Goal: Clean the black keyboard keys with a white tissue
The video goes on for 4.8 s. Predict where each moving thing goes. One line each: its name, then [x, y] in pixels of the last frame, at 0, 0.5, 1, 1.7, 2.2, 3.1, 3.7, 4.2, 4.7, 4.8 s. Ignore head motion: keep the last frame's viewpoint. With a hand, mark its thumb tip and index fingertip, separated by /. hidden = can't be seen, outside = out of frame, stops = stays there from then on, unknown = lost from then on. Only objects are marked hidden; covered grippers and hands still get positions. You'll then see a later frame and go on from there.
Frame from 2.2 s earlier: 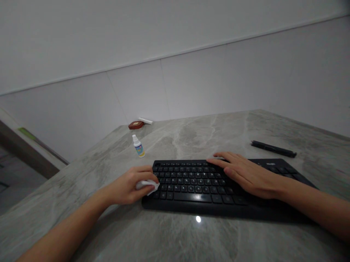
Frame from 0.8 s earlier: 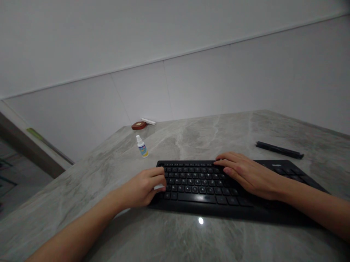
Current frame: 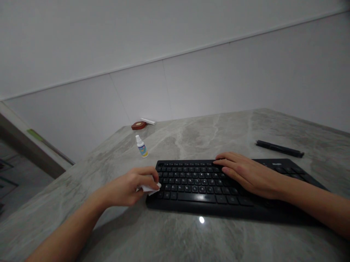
crumpled white tissue: [151, 189] [143, 192] [158, 189] [160, 188] [157, 188] [159, 187] [154, 188] [148, 188] [156, 188] [152, 187]
left hand: [148, 189]/[159, 193] [135, 190]/[148, 196] [159, 188]/[168, 192] [160, 186]/[169, 190] [161, 187]/[167, 190] [158, 186]/[167, 187] [155, 187]/[164, 188] [150, 186]/[159, 190] [154, 186]/[165, 188] [153, 186]/[162, 188]

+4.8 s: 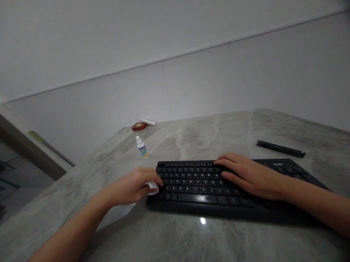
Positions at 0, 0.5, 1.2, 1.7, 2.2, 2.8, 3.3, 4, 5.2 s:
crumpled white tissue: [153, 188] [159, 187] [159, 188] [158, 188] [155, 188] [150, 188] [159, 188] stops
left hand: [153, 187]/[162, 189] [158, 186]/[169, 184] [158, 186]/[169, 185] [155, 186]/[169, 186] [155, 186]/[169, 186] [153, 186]/[163, 188] [160, 186]/[173, 187] stops

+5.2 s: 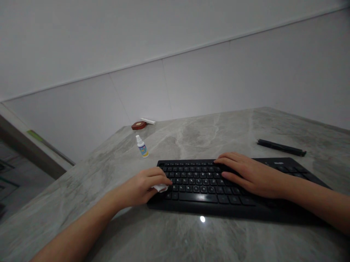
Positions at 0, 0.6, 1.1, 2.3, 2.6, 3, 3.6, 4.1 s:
crumpled white tissue: [161, 188] [151, 185] [156, 187] [157, 188] [158, 184] [160, 184] [158, 184] [147, 185]
left hand: [157, 186]/[172, 186] [151, 186]/[161, 182] [147, 192]/[167, 185] [149, 190]/[169, 181] [152, 188]/[170, 178] [153, 189]/[171, 179] [152, 188]/[168, 178] [143, 190]/[159, 178]

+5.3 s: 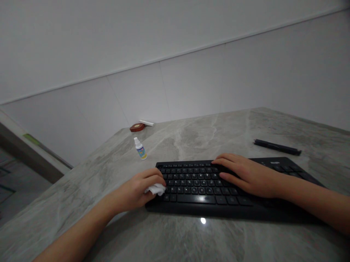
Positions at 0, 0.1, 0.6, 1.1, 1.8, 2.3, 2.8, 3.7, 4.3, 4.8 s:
crumpled white tissue: [157, 189] [157, 186] [162, 193] [165, 192] [165, 192] [160, 187] [161, 196] [164, 197] [161, 187] [158, 192]
left hand: [155, 189]/[166, 189] [155, 187]/[164, 185] [159, 187]/[171, 193] [159, 188]/[173, 192] [158, 191]/[173, 189] [157, 192]/[166, 179] [155, 197]/[173, 182] [160, 190]/[173, 188] [159, 188]/[167, 183] [151, 193]/[167, 186]

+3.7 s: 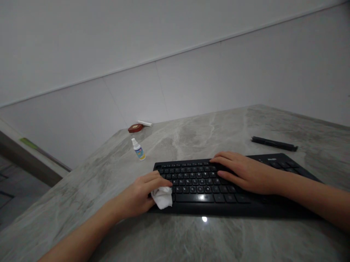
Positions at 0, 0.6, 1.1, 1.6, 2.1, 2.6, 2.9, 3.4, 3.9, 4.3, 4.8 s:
crumpled white tissue: [163, 197] [159, 187] [156, 192] [160, 192] [163, 196] [162, 195] [164, 196] [164, 196] [161, 190] [158, 182] [167, 196]
left hand: [159, 191]/[171, 188] [157, 188]/[166, 183] [149, 193]/[165, 187] [155, 189]/[167, 185] [155, 191]/[171, 190] [154, 193]/[170, 190] [155, 196]/[172, 192] [156, 197]/[172, 193] [157, 192]/[169, 187] [159, 183]/[166, 176] [163, 191]/[176, 191]
right hand: [218, 173]/[210, 165] [218, 173]/[210, 165] [218, 173]/[210, 165] [218, 173]/[210, 165] [218, 173]/[209, 166] [218, 173]/[210, 165] [218, 173]/[210, 165] [217, 178]/[210, 165] [224, 166]/[213, 164] [225, 162]/[217, 165] [223, 163]/[217, 166]

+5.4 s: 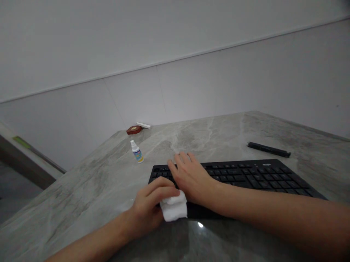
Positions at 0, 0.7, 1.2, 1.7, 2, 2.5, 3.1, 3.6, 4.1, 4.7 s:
crumpled white tissue: [174, 207] [158, 170] [160, 173] [166, 179] [171, 179] [170, 177] [170, 188] stops
left hand: [170, 198]/[179, 194] [160, 171]/[162, 170] [159, 177]/[161, 164] [162, 183]/[169, 167] [167, 198]/[190, 188] [159, 183]/[173, 177] [159, 180]/[168, 177] [161, 188]/[173, 173] stops
right hand: [177, 175]/[171, 166] [169, 182]/[166, 177] [168, 175]/[161, 158] [170, 181]/[165, 178] [169, 183]/[165, 174] [173, 179]/[169, 177] [171, 191]/[162, 189] [175, 194]/[171, 195] [171, 195]/[168, 190] [172, 193]/[169, 192]

